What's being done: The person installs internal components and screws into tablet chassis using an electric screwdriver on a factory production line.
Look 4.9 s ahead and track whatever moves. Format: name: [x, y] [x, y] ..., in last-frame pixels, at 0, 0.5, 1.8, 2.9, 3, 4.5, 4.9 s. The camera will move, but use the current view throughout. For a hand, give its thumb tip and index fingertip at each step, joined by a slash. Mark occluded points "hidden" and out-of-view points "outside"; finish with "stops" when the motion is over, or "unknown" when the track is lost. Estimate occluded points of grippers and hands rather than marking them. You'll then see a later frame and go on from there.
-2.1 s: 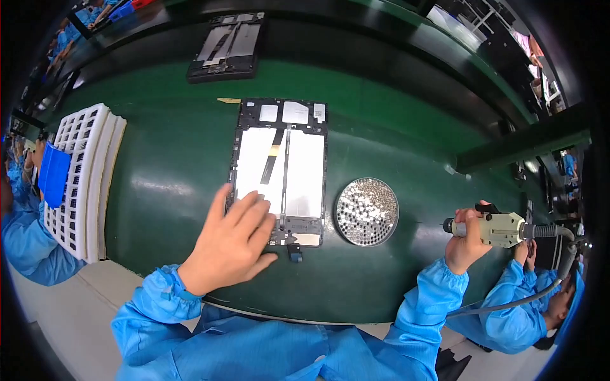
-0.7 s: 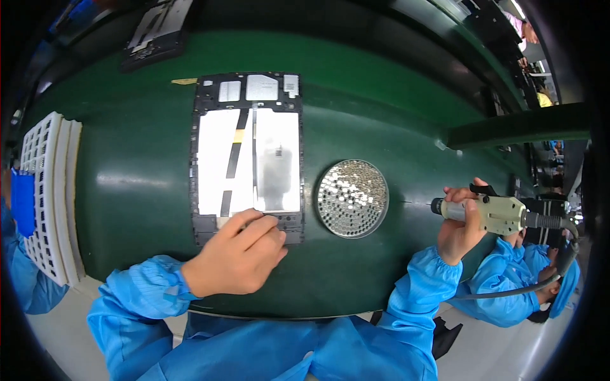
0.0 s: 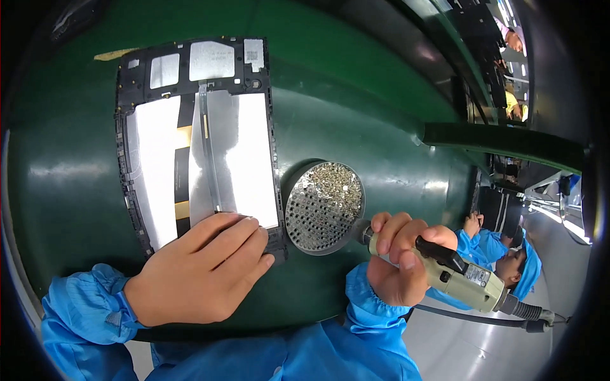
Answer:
beige electric screwdriver: [456, 276] [448, 267] [394, 349] [396, 358] [400, 361] [414, 364] outside
left hand: [245, 270]/[260, 257] [246, 269]/[267, 258] [261, 268]/[262, 253] [255, 272]/[255, 256] [255, 272]/[255, 256] [242, 274]/[250, 261] [238, 274]/[244, 263]
right hand: [405, 261]/[433, 225] [401, 255]/[423, 220] [334, 335]/[374, 305] [327, 337]/[363, 307] [329, 338]/[366, 307] [365, 356]/[411, 332] [288, 363]/[334, 346]

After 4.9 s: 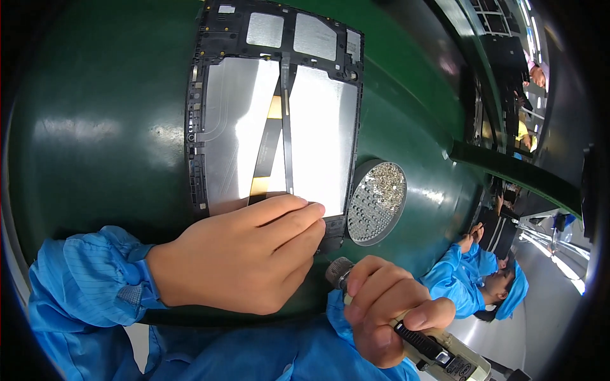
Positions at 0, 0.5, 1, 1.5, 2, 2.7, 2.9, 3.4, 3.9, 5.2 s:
beige electric screwdriver: [431, 351] [423, 359] [474, 299] [472, 282] [469, 277] [472, 310] [457, 343] [479, 293] [471, 263] [443, 226]
black tablet chassis with silver plate: [276, 129] [274, 128] [292, 133] [327, 135] [321, 130] [296, 133] [291, 132] [293, 135] outside outside
black tablet chassis with silver plate: hidden hidden hidden [469, 89] [469, 89] [469, 89] [469, 89] [469, 89] [469, 89] [450, 76]
left hand: [294, 255]/[301, 245] [296, 256]/[302, 246] [295, 256]/[295, 248] [281, 255]/[294, 248] [280, 260]/[288, 252] [273, 265]/[282, 262] [277, 265]/[287, 258] [275, 265]/[280, 257] [250, 70]/[278, 32] [408, 80]/[441, 78]
right hand: [374, 338]/[420, 316] [358, 331]/[398, 313] [453, 287]/[480, 267] [437, 263]/[461, 242] [430, 257]/[456, 238] [450, 301]/[476, 281] [413, 334]/[452, 311] [455, 275]/[484, 253] [452, 238]/[470, 230] [433, 221]/[448, 214]

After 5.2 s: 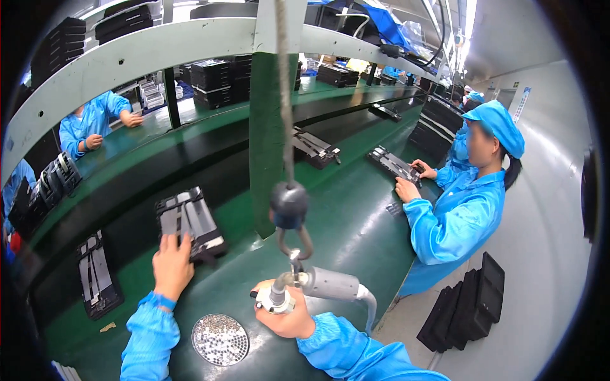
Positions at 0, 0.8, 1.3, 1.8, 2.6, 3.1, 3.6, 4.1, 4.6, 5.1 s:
beige electric screwdriver: [274, 299] [263, 287] [243, 274] [262, 288] [294, 323] [273, 324] [295, 290] [292, 300] [278, 309] [238, 354]
black tablet chassis with silver plate: [189, 225] [146, 357] [147, 353] [147, 348] [141, 343] [157, 363] [144, 361] [147, 360] [149, 358] [150, 355]
left hand: [185, 261]/[187, 236] outside outside outside outside outside outside outside outside outside/[210, 379]
right hand: [256, 311]/[256, 295] [249, 302]/[247, 286] [237, 291]/[239, 269] [250, 302]/[250, 283] [268, 327]/[266, 313] [256, 335]/[253, 319] [266, 304]/[263, 285] [267, 310]/[263, 288] [260, 317]/[255, 293] [236, 356]/[226, 329]

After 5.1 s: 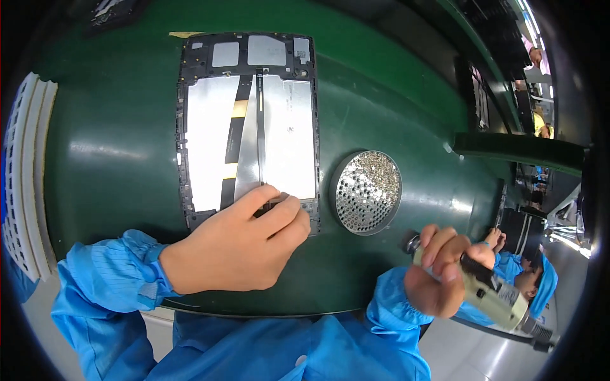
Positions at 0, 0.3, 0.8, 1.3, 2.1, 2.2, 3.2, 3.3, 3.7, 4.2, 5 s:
beige electric screwdriver: [484, 289] [448, 307] [426, 291] [434, 298] [473, 243] [473, 243] [468, 288] [443, 309] [387, 319] [369, 327] [488, 269]
black tablet chassis with silver plate: [248, 131] [244, 126] [245, 129] [246, 125] [252, 117] [252, 117] [248, 123] [247, 124] [242, 125] [238, 125] [245, 127]
left hand: [282, 245]/[294, 227] [290, 245]/[297, 224] [294, 242]/[297, 224] [294, 240]/[298, 222] [280, 243]/[296, 228] [280, 243]/[296, 228] [278, 240]/[281, 227] [274, 238]/[279, 226] [272, 234]/[271, 228] [275, 235]/[277, 222] [264, 240]/[275, 231]
right hand: [451, 274]/[480, 245] [381, 290]/[430, 261] [369, 283]/[401, 247] [361, 278]/[402, 250] [432, 235]/[457, 200] [432, 235]/[458, 201] [438, 282]/[472, 258] [389, 304]/[435, 276] [322, 305]/[367, 277] [304, 298]/[343, 272] [458, 247]/[480, 226]

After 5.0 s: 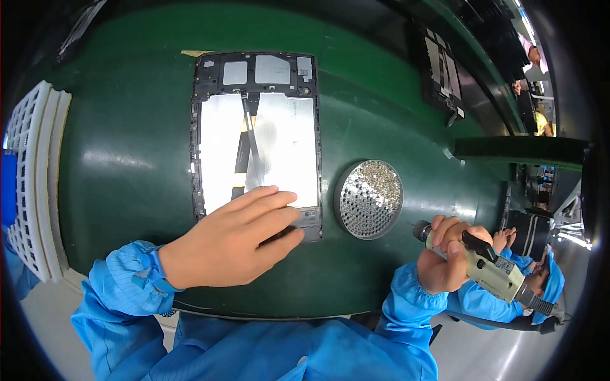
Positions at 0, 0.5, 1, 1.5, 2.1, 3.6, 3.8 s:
beige electric screwdriver: [486, 267] [481, 262] [477, 258] [476, 255] [478, 264] hidden hidden
black tablet chassis with silver plate: [256, 143] [266, 141] [264, 142] [257, 137] [268, 44] outside outside
black tablet chassis with silver plate: [443, 69] [443, 69] [443, 69] [443, 69] [443, 69] [331, 159] [218, 203]
left hand: [273, 244]/[284, 236] [276, 247]/[284, 231] [275, 248]/[276, 237] [269, 247]/[269, 239] [233, 122]/[248, 86] [299, 210]/[311, 177] [246, 251]/[249, 223]
right hand: [455, 247]/[476, 226] [450, 244]/[470, 224] [447, 243]/[467, 222] [445, 243]/[465, 219] [451, 243]/[469, 229] [460, 238]/[476, 230] [462, 228]/[473, 217]

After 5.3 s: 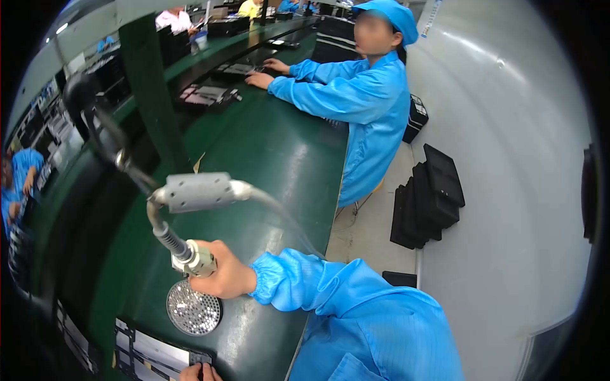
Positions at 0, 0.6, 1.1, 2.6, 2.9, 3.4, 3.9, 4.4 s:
beige electric screwdriver: [195, 258] [201, 251] [145, 348] [165, 306] [165, 309] [168, 307] [156, 355] [160, 365]
black tablet chassis with silver plate: [160, 358] [146, 364] [157, 357] [159, 354] [160, 355] [160, 353] [160, 354] [163, 350]
right hand: [190, 281]/[180, 267] [187, 277]/[179, 254] [164, 353]/[143, 332] [177, 314]/[161, 294] [177, 317]/[163, 299] [183, 316]/[165, 299] [176, 358]/[156, 337] [183, 371]/[165, 354]

